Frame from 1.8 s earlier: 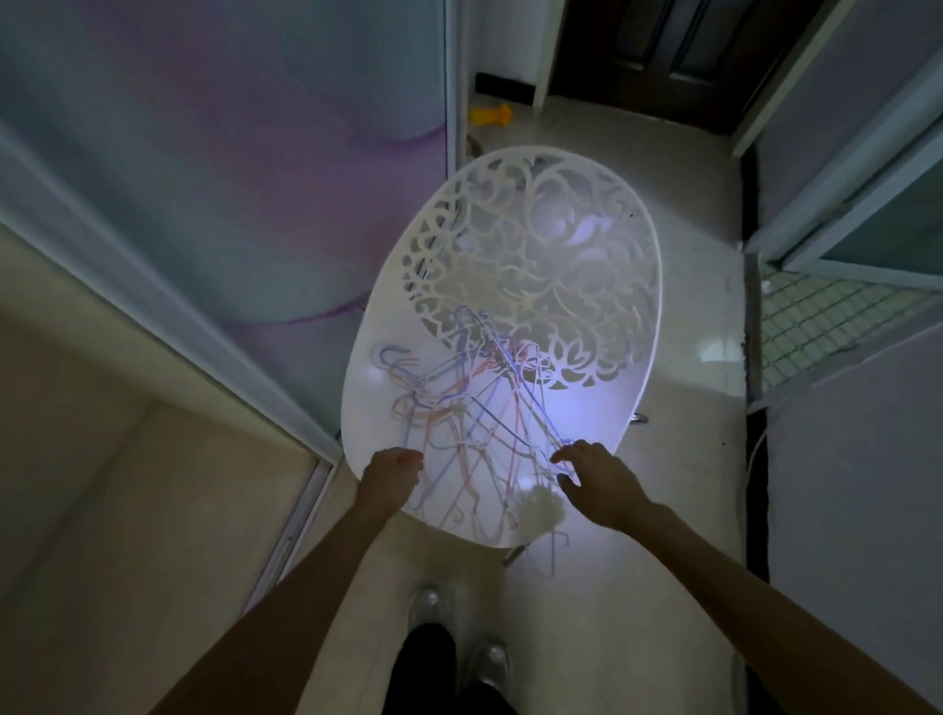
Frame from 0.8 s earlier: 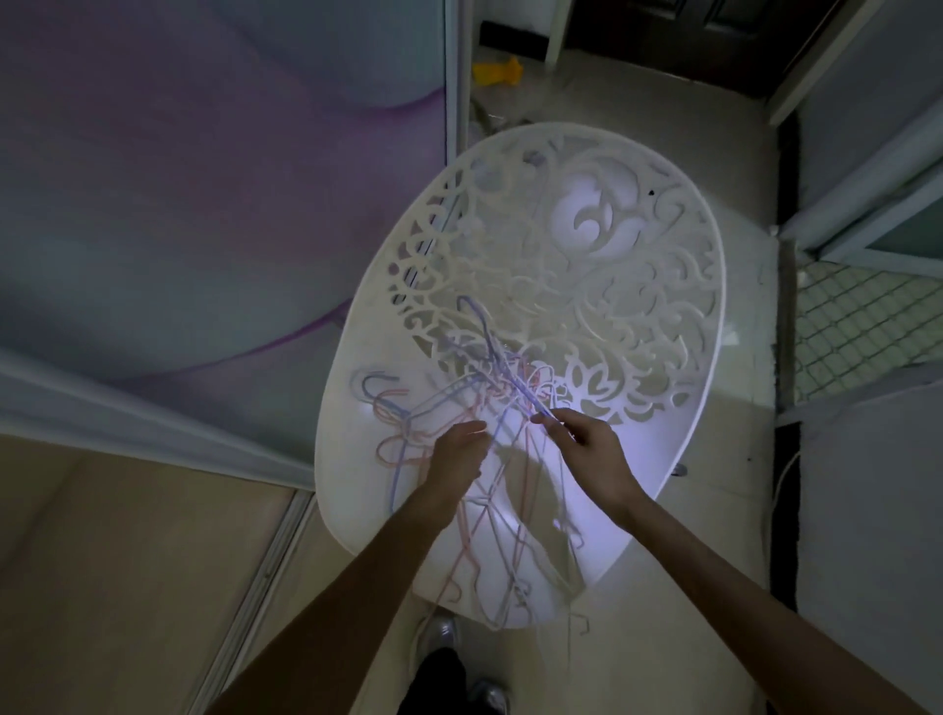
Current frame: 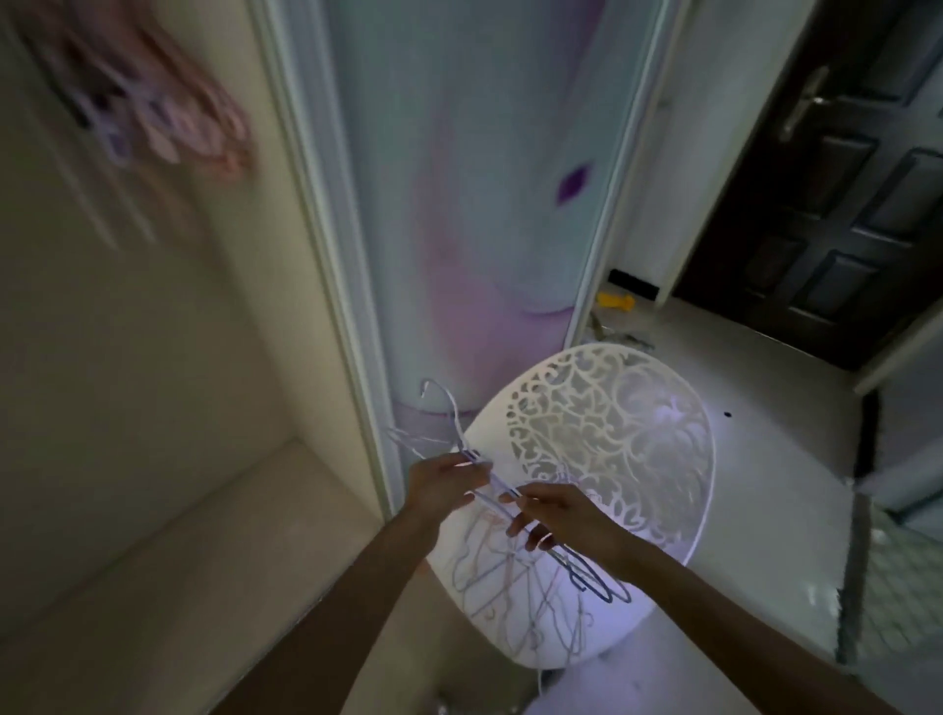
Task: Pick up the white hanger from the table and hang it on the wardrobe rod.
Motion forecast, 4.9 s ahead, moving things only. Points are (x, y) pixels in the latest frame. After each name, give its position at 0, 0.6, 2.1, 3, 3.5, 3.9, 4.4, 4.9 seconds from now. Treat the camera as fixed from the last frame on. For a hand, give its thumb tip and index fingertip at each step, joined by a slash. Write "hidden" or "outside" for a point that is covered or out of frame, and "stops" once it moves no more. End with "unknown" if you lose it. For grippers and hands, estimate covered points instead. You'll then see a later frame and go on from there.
white wire hanger: (508, 498) (145, 482) outside (11, 143) outside outside outside (11, 126)
blue wire hanger: (504, 509) (32, 545) outside outside outside outside outside (15, 133)
left hand: (487, 474)/(485, 465) outside outside outside outside outside outside outside
right hand: (515, 496)/(498, 505) (183, 452)/(161, 475) outside outside outside outside outside outside

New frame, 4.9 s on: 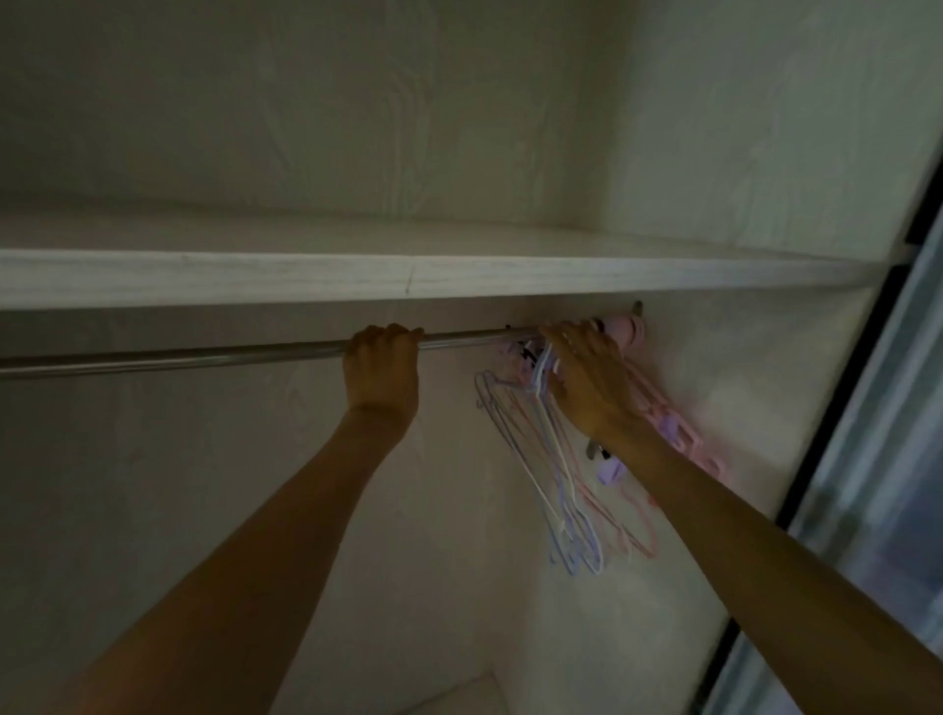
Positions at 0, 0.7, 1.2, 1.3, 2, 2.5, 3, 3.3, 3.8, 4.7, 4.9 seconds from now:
white wire hanger: (560, 457) (587, 450) hidden hidden hidden hidden hidden hidden hidden hidden hidden
blue wire hanger: (542, 450) (576, 447) hidden hidden hidden hidden hidden hidden hidden hidden hidden
left hand: (397, 356)/(412, 333) outside outside outside outside outside outside outside outside outside outside
right hand: (558, 382)/(549, 336) outside outside outside outside outside outside outside outside outside outside

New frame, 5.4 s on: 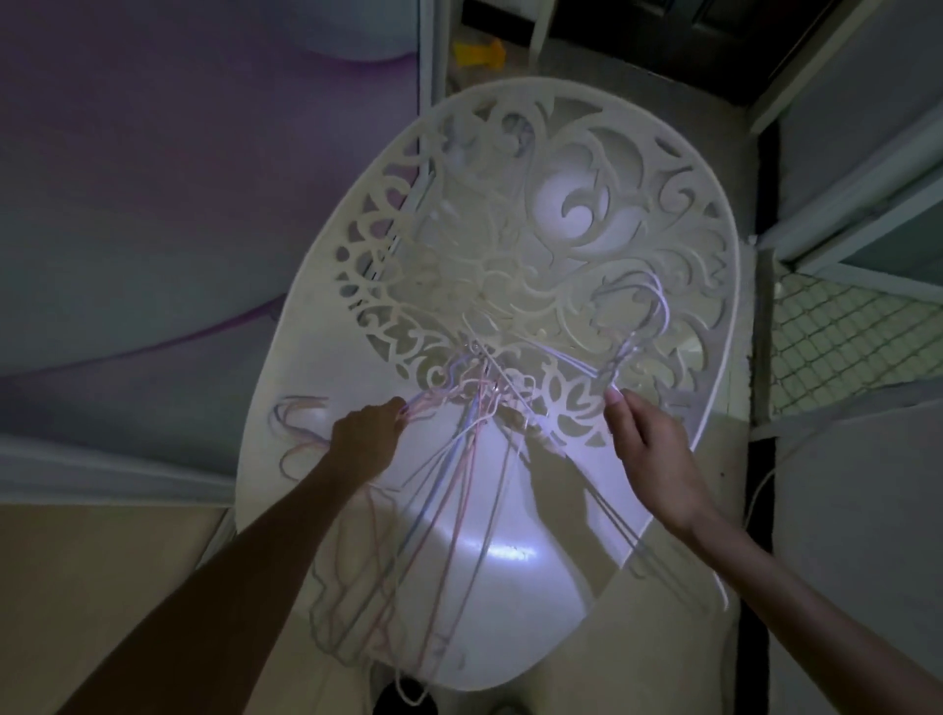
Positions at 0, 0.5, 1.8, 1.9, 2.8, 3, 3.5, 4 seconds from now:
white wire hanger: (604, 435) (617, 477) (561, 429) (560, 435) (575, 353) (574, 392) (598, 335) (614, 433)
white wire hanger: (592, 435) (605, 481) (551, 436) (552, 440) (571, 362) (569, 400) (597, 357) (604, 440)
bunch of pink and blue hangers: (398, 486) (396, 476) (387, 481) (385, 479) (379, 473) (379, 483) (378, 472) (372, 465)
left hand: (405, 412)/(395, 408) (421, 404)/(414, 393) (396, 444)/(395, 422) (407, 402)/(398, 389) (423, 408)/(411, 402) (407, 417)/(399, 429) (417, 434)/(412, 429) (411, 395)/(406, 388)
right hand: (612, 393)/(623, 435) (568, 393)/(595, 427) (488, 357)/(442, 323) (477, 364)/(432, 330) (446, 339)/(433, 344) (461, 355)/(427, 353) (456, 356)/(446, 363) (494, 349)/(474, 329)

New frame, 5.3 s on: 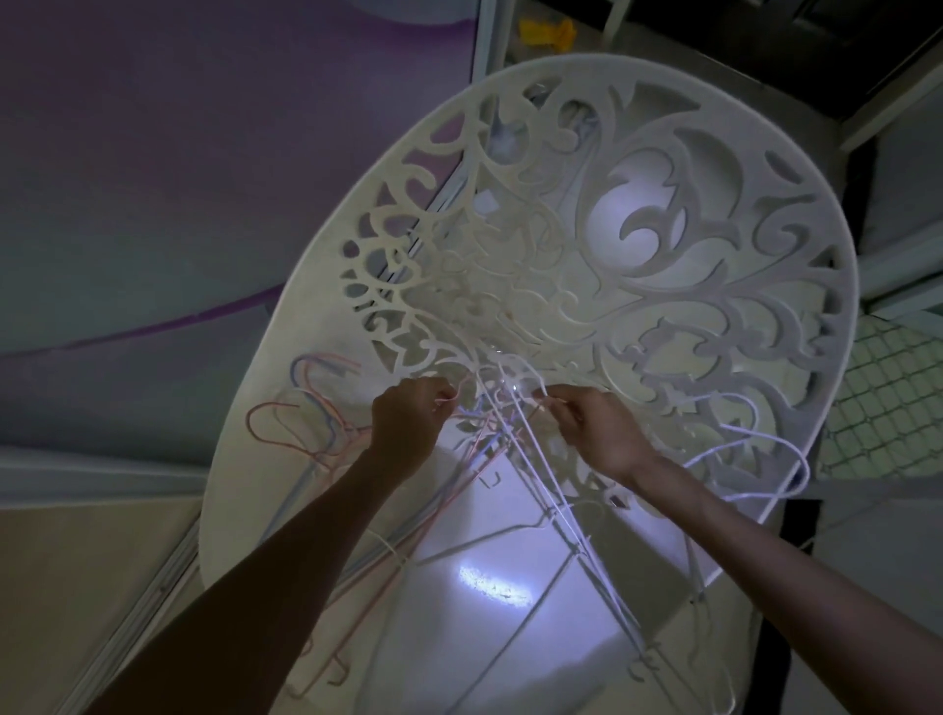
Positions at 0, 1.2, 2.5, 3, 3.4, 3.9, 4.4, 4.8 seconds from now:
white wire hanger: (634, 523) (677, 423) (666, 416) (636, 333) (624, 405) (606, 508) (598, 527) (634, 502)
white wire hanger: (619, 523) (664, 435) (654, 427) (626, 341) (612, 414) (592, 519) (584, 530) (617, 496)
bunch of pink and blue hangers: (383, 494) (393, 494) (379, 501) (365, 524) (378, 496) (345, 531) (357, 514) (365, 448)
left hand: (455, 411)/(449, 407) (484, 413)/(473, 407) (489, 404)/(474, 410) (466, 432)/(439, 436) (431, 377)/(408, 381) (387, 400)/(378, 416) (428, 391)/(427, 391) (421, 288)/(418, 290)
right hand: (542, 397)/(532, 404) (512, 373)/(515, 380) (501, 383)/(504, 380) (444, 393)/(445, 398) unknown

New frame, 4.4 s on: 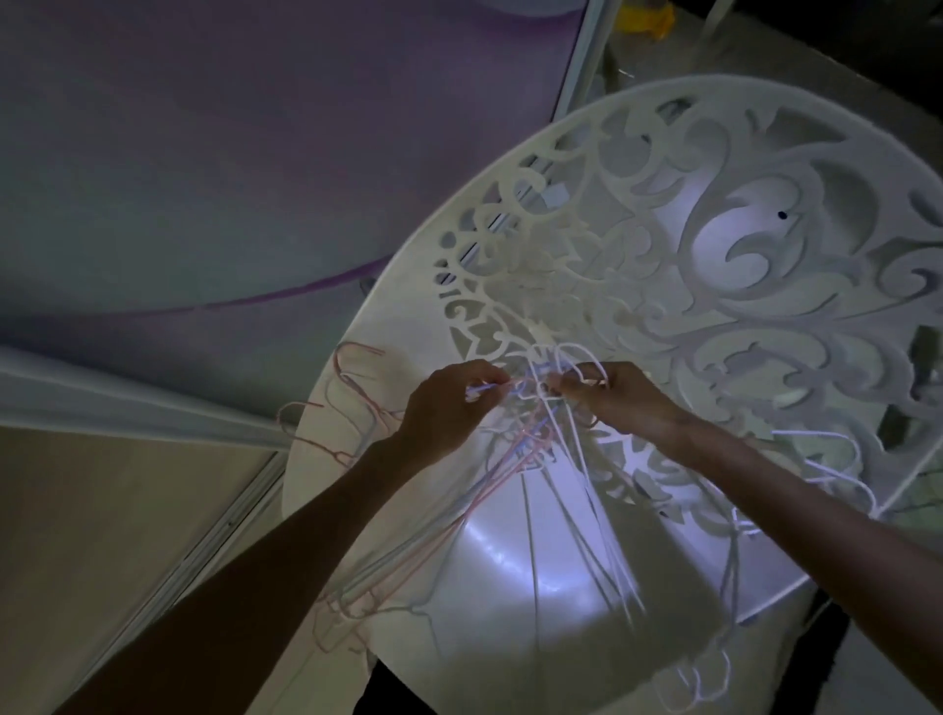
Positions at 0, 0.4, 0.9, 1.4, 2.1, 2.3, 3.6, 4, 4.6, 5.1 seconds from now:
white wire hanger: (486, 604) (486, 604) (486, 604) (486, 604) (486, 604) (486, 604) (486, 604) (486, 604) (531, 611) outside
white wire hanger: (663, 538) (710, 522) (688, 500) (675, 491) (871, 305) (875, 259) (457, 576) outside outside outside
white wire hanger: (648, 538) (692, 513) (669, 498) (656, 489) (807, 304) (803, 258) (437, 592) outside outside outside
bunch of pink and blue hangers: (420, 486) (437, 427) (433, 429) (426, 429) (435, 448) (421, 455) (433, 537) stops
left hand: (508, 385)/(505, 384) (517, 287)/(511, 288) (547, 311)/(540, 296) (529, 307)/(538, 290) (556, 318)/(543, 309) (532, 328)/(514, 324) (564, 477)/(629, 508) outside outside outside
right hand: (551, 380)/(552, 399) (604, 337)/(617, 386) (563, 338)/(575, 346) (568, 322)/(563, 339) (583, 325)/(587, 331) (592, 358)/(602, 353) (700, 279)/(683, 249) outside outside/(587, 684) outside

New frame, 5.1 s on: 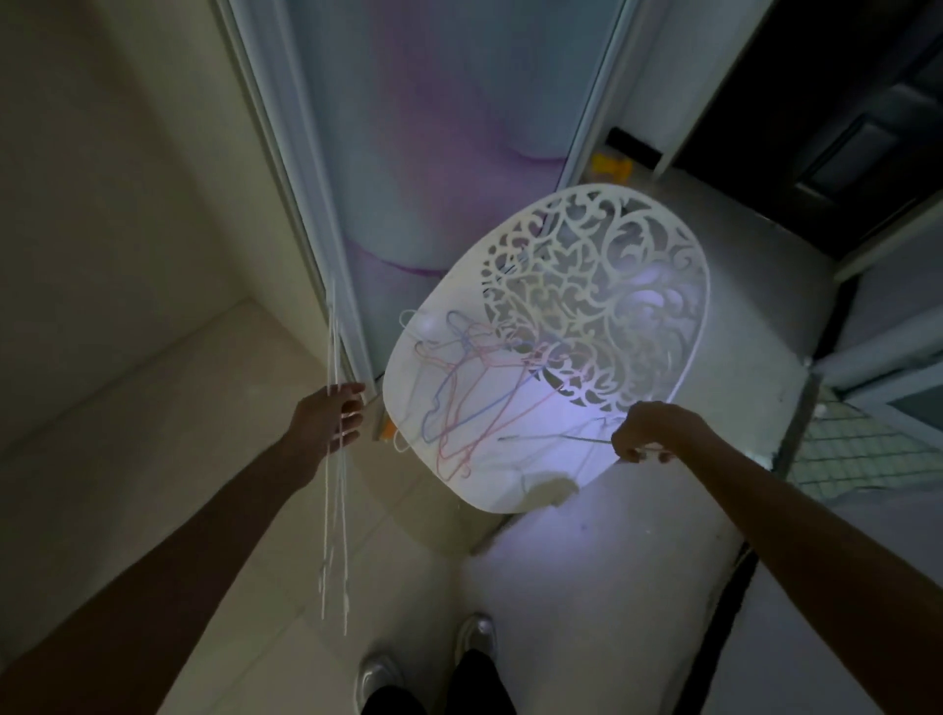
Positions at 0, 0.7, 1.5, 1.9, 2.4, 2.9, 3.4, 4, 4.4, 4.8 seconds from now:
white wire hanger: (578, 439) (251, 324) outside outside outside outside outside outside outside hidden
white wire hanger: (339, 457) outside outside outside outside outside outside outside outside outside
white wire hanger: (329, 450) outside outside outside outside outside outside outside outside outside
left hand: (351, 389)/(366, 390) outside unknown
right hand: (639, 457)/(638, 450) (334, 329)/(353, 377) outside outside outside unknown

